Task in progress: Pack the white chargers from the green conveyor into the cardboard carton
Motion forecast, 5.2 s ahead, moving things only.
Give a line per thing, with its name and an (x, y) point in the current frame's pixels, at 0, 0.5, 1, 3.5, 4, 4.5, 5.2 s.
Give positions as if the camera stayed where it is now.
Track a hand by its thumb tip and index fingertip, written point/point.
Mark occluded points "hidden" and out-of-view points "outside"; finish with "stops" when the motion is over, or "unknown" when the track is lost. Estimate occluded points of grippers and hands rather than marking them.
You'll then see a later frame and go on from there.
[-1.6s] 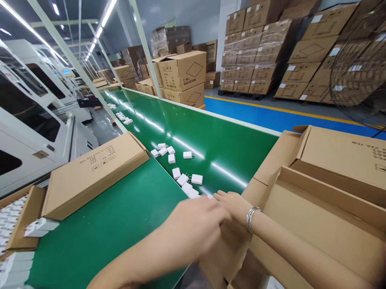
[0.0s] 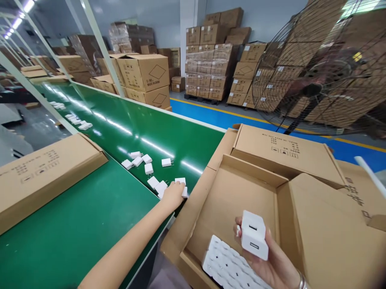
pair of white chargers: (254, 234) (259, 254) (261, 259) hidden hidden hidden hidden
pair of white chargers: (184, 193) (227, 238) (229, 241) outside hidden hidden hidden
white charger: hidden hidden hidden hidden hidden (173, 184) (170, 177)
white charger: hidden hidden hidden hidden hidden (187, 176) (199, 183)
left hand: (182, 200)/(187, 191) (236, 255)/(240, 233) (238, 262)/(238, 237) outside outside (102, 200)/(108, 194) (166, 186)/(170, 177)
right hand: (261, 230)/(243, 218) (270, 252)/(246, 243) (270, 258)/(245, 251) unknown

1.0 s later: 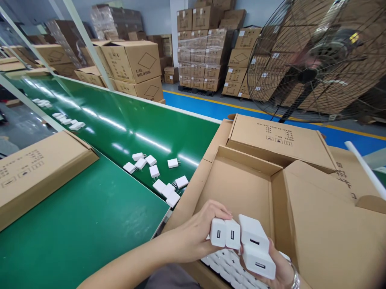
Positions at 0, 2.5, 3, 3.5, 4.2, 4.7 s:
pair of white chargers: (225, 233) outside hidden hidden hidden hidden
white charger: hidden hidden hidden (168, 179) (165, 172) (222, 231)
white charger: hidden hidden hidden (183, 170) (194, 176) (239, 234)
left hand: (234, 252)/(233, 228) outside outside (93, 200)/(100, 193) (161, 181)/(165, 172) (218, 236)/(224, 220)

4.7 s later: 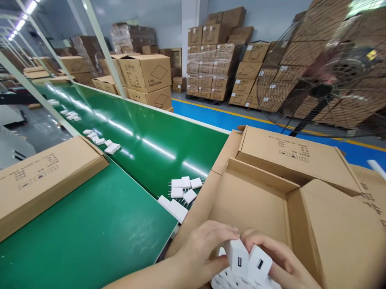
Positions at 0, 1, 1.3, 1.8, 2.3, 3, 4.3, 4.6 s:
pair of white chargers: hidden hidden hidden (180, 190) (175, 180) (187, 226) (216, 277) (225, 276)
pair of white chargers: (191, 182) (191, 182) (191, 182) (196, 177) (188, 177) (218, 232) (247, 283) (262, 270)
left hand: (233, 262)/(241, 245) (242, 248)/(230, 250) (188, 200)/(196, 199) (177, 199)/(178, 192) (172, 189)/(175, 181) (191, 239)/(193, 218) outside/(229, 270) (234, 288)/(238, 261)

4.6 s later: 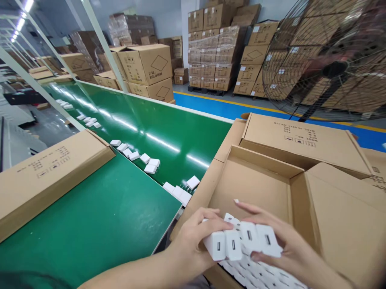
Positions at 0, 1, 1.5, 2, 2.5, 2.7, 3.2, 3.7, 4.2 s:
white charger: hidden hidden hidden (177, 183) (173, 203) (195, 208) (232, 208) (233, 201) (237, 212)
pair of white chargers: hidden hidden hidden (185, 167) (188, 170) (213, 186) (263, 220) (263, 210) (248, 216)
left hand: (232, 255)/(236, 232) (238, 206)/(242, 210) (176, 201)/(179, 188) (172, 190)/(176, 179) (170, 195)/(177, 199) (189, 198)/(195, 202) (224, 196)/(237, 204) (228, 199)/(233, 195) (233, 216)/(236, 218)
right hand: (247, 253)/(236, 224) (272, 209)/(272, 215) (189, 185)/(188, 184) (184, 170)/(187, 167) (186, 176)/(188, 171) (213, 188)/(210, 185) (269, 213)/(243, 216) (265, 209)/(248, 204) (245, 216)/(242, 219)

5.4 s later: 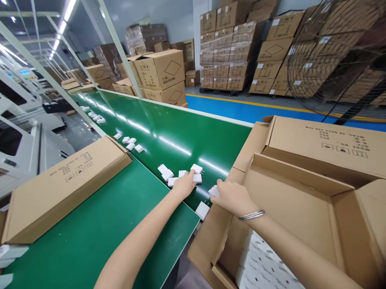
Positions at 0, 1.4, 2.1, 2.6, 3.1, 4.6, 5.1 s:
pair of white chargers: (197, 177) (206, 185) (243, 218) (251, 227) (252, 231) hidden hidden
pair of white chargers: (214, 192) (215, 171) (272, 248) (275, 255) (278, 261) (336, 257) hidden
left hand: (195, 187)/(195, 176) (206, 188)/(207, 187) (235, 200)/(245, 218) (239, 208)/(255, 233) (239, 211)/(258, 238) (325, 257)/(315, 248) (219, 190)/(225, 189)
right hand: (215, 196)/(219, 194) (215, 176)/(217, 174) (253, 252)/(261, 227) unknown

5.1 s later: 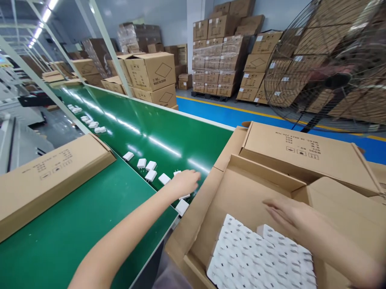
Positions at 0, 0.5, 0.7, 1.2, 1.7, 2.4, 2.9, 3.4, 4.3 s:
pair of white chargers: hidden hidden hidden (177, 185) (189, 196) (223, 228) (223, 239) stops
pair of white chargers: hidden hidden hidden (194, 175) (212, 169) (251, 255) (252, 263) (252, 262) (251, 259)
white charger: hidden (184, 175) (185, 164) (189, 168) (201, 172) stops
left hand: (198, 188)/(204, 187) (187, 197)/(193, 190) (188, 186)/(193, 183) (174, 187)/(177, 179) (187, 195)/(191, 193) (219, 208)/(230, 214) (217, 214)/(228, 218) (217, 214)/(228, 215) (218, 217)/(230, 217)

